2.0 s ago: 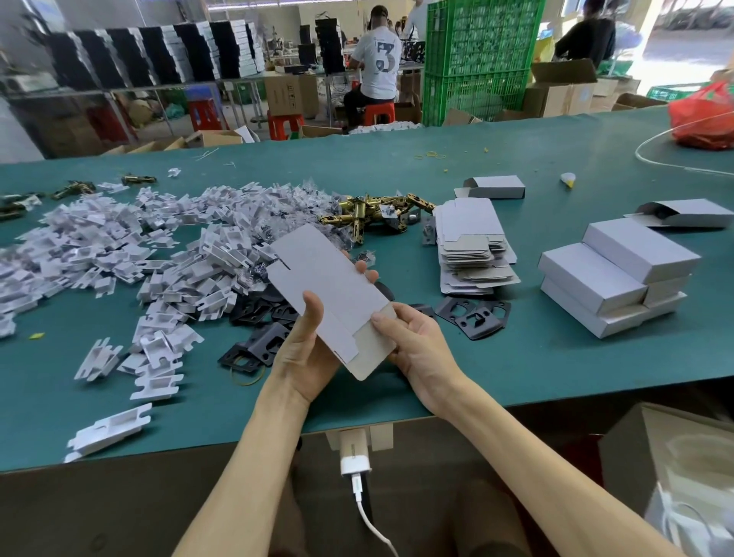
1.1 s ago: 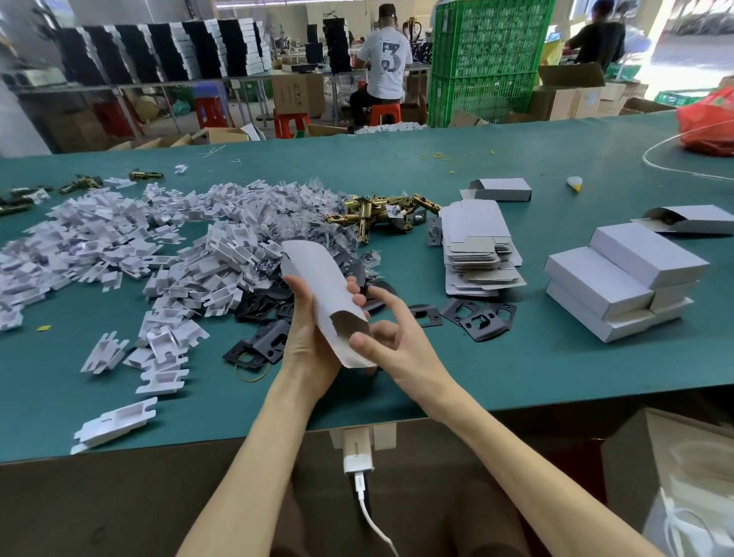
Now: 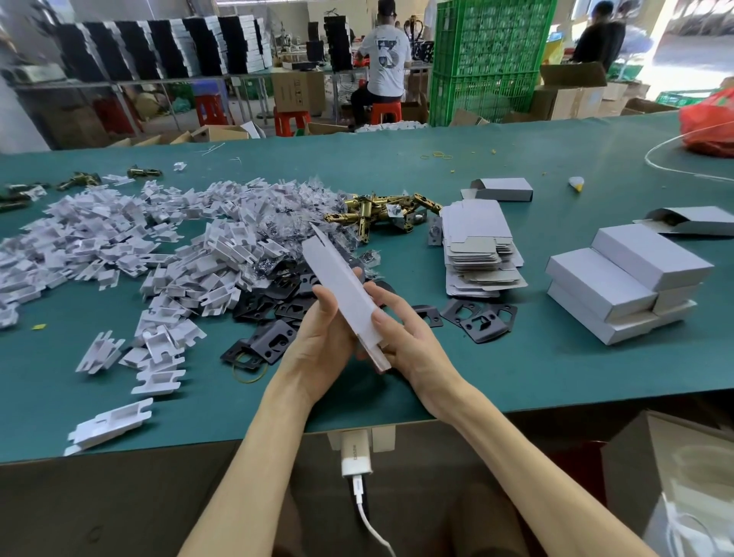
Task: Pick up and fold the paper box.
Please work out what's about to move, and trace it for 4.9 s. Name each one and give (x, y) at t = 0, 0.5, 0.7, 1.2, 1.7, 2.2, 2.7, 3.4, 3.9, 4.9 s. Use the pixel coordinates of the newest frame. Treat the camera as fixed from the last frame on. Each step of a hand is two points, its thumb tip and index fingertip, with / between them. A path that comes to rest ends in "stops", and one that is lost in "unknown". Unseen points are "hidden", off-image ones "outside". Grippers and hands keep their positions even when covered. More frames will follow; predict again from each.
white paper box: (345, 296) (369, 306) (377, 317) (383, 320) (374, 322) (370, 336) (381, 340) (389, 353) (390, 358) (390, 361)
left hand: (333, 285)/(370, 273) (353, 291)/(362, 293) (360, 296)/(365, 291) (373, 297)/(375, 292) (359, 296)/(378, 303) (352, 294)/(368, 295) (367, 291)/(368, 267) (370, 300)/(382, 302) stops
right hand: (369, 311)/(361, 287) (394, 290)/(352, 304) (397, 291)/(368, 303) (406, 294)/(376, 298) (395, 306)/(382, 300) (386, 311)/(396, 299) (395, 305)/(408, 281) (404, 303)/(393, 308) (400, 304)/(388, 310) (396, 307)/(380, 311)

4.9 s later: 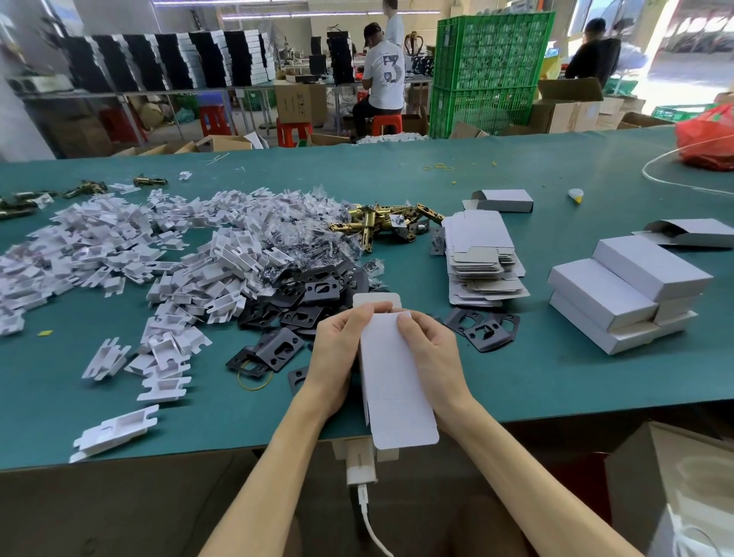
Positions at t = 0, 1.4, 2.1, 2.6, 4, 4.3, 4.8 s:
white paper box: (395, 370) (389, 309) (406, 316) (407, 317) (407, 324) (409, 324) (416, 319)
left hand: (373, 305)/(389, 310) (324, 282)/(330, 304) (355, 297)/(365, 285) (352, 297)/(361, 286) (345, 294)/(348, 303) (347, 295)/(353, 296) (355, 303)/(356, 283)
right hand: (401, 316)/(385, 320) (429, 297)/(419, 305) (450, 300)/(430, 307) (452, 301)/(434, 307) (431, 313)/(424, 309) (432, 312)/(425, 309) (439, 308)/(433, 306)

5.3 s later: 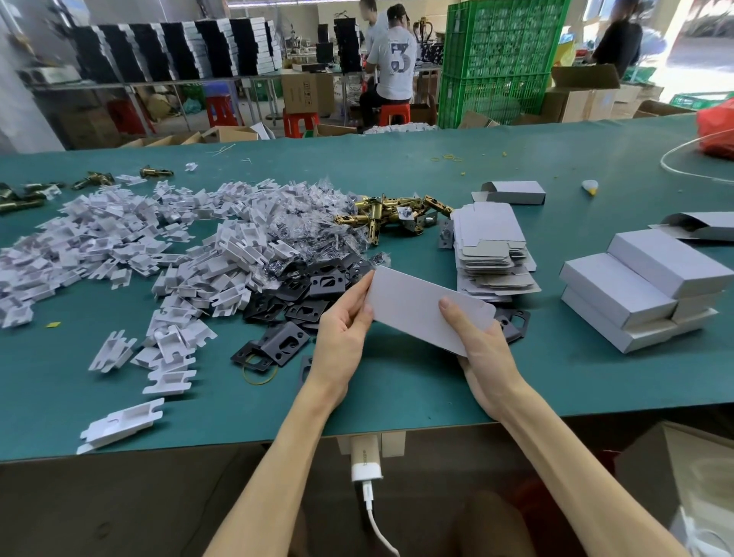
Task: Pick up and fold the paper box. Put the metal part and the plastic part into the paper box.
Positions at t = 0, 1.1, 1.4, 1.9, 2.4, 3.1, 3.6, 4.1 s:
white paper box: (427, 311) (403, 301) (430, 292) (343, 278) (343, 279) (309, 277) (289, 276) (294, 279)
left hand: (371, 307)/(368, 275) (341, 293)/(354, 283) (374, 292)/(384, 327) (327, 281)/(345, 291) (326, 283)/(336, 293) (312, 294)/(308, 293) (301, 290)/(293, 289) (299, 293)/(293, 296)
right hand: (445, 303)/(438, 298) (432, 311)/(440, 287) (417, 320)/(423, 309) (427, 314)/(434, 292) (423, 331)/(428, 312) (415, 337)/(428, 311) (426, 334)/(430, 310) (363, 267)/(367, 245)

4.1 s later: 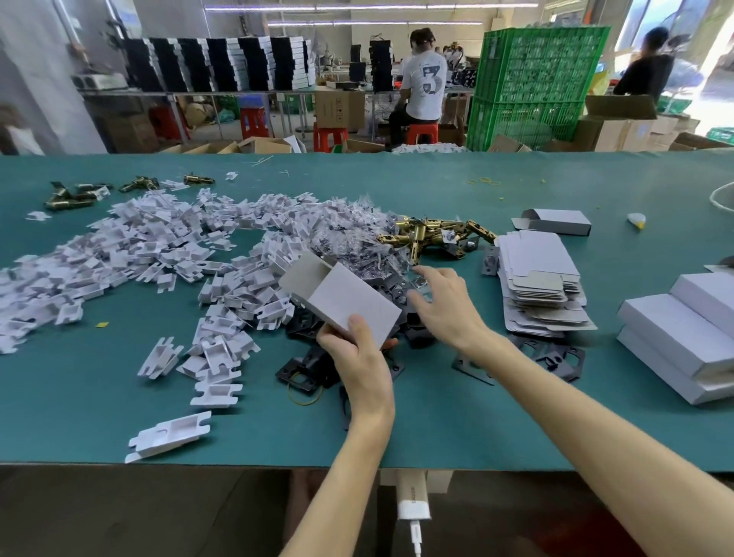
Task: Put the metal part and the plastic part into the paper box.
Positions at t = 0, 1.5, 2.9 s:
white paper box: (345, 300) (436, 315) (456, 333)
left hand: (350, 314)/(343, 316) (446, 339)/(431, 323) (461, 354)/(446, 323)
right hand: (412, 291)/(415, 268) (492, 249)/(489, 225) (473, 296)/(468, 313)

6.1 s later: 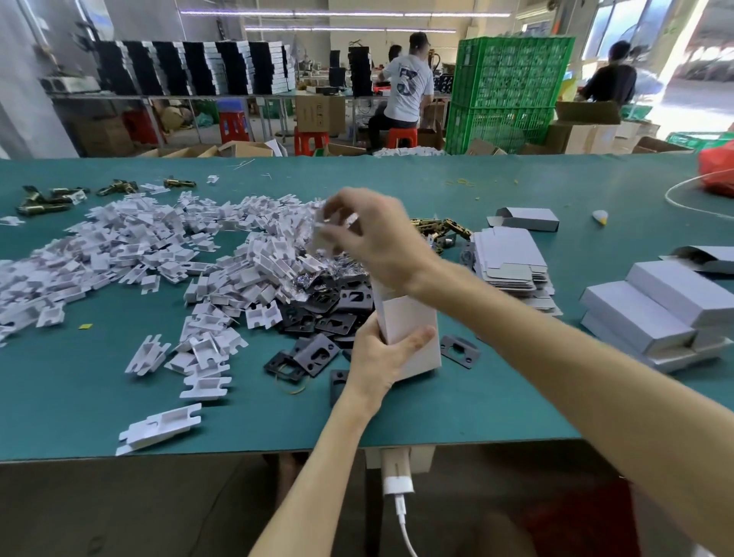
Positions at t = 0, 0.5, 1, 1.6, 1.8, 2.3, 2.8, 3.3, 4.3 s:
white paper box: (407, 328) (409, 325) (408, 324) (397, 319) (398, 317) (427, 327) (435, 343) (414, 319) (415, 317)
small white plastic part: (320, 233) (421, 268) (416, 285) hidden hidden hidden hidden hidden hidden
black strike plate: (460, 350) (460, 350) (460, 350) (452, 348) (455, 348) (464, 340) (460, 338) (457, 335) (440, 223)
left hand: (424, 333)/(407, 319) (434, 333)/(415, 316) (433, 332)/(412, 314) (420, 321)/(404, 312) (422, 322)/(404, 312) (444, 356)/(433, 319) (444, 372)/(443, 330) (435, 329)/(421, 320) (427, 323)/(419, 317)
right hand: (326, 230)/(326, 222) (418, 264)/(418, 250) (415, 281)/(414, 272) (444, 359)/(462, 337) (443, 361)/(466, 330) (445, 353)/(455, 316) (448, 346)/(452, 314) (440, 348)/(452, 316) (435, 232)/(436, 230)

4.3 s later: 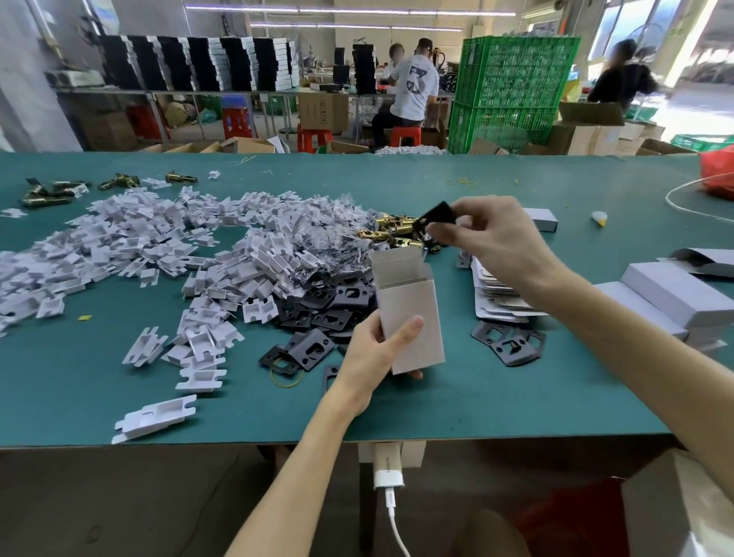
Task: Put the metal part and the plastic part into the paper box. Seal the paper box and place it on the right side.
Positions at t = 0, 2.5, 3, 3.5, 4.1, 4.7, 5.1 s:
white paper box: (408, 314) (385, 300) (401, 304) (414, 320) (413, 318) (408, 328) (418, 344)
small clear bag of screws: hidden hidden (387, 224) (414, 279) hidden hidden hidden
left hand: (420, 320)/(413, 313) (393, 297)/(393, 300) (413, 314)/(406, 302) (425, 329)/(419, 311) (424, 326)/(415, 310) (400, 308)/(386, 278) (413, 317)/(408, 306)

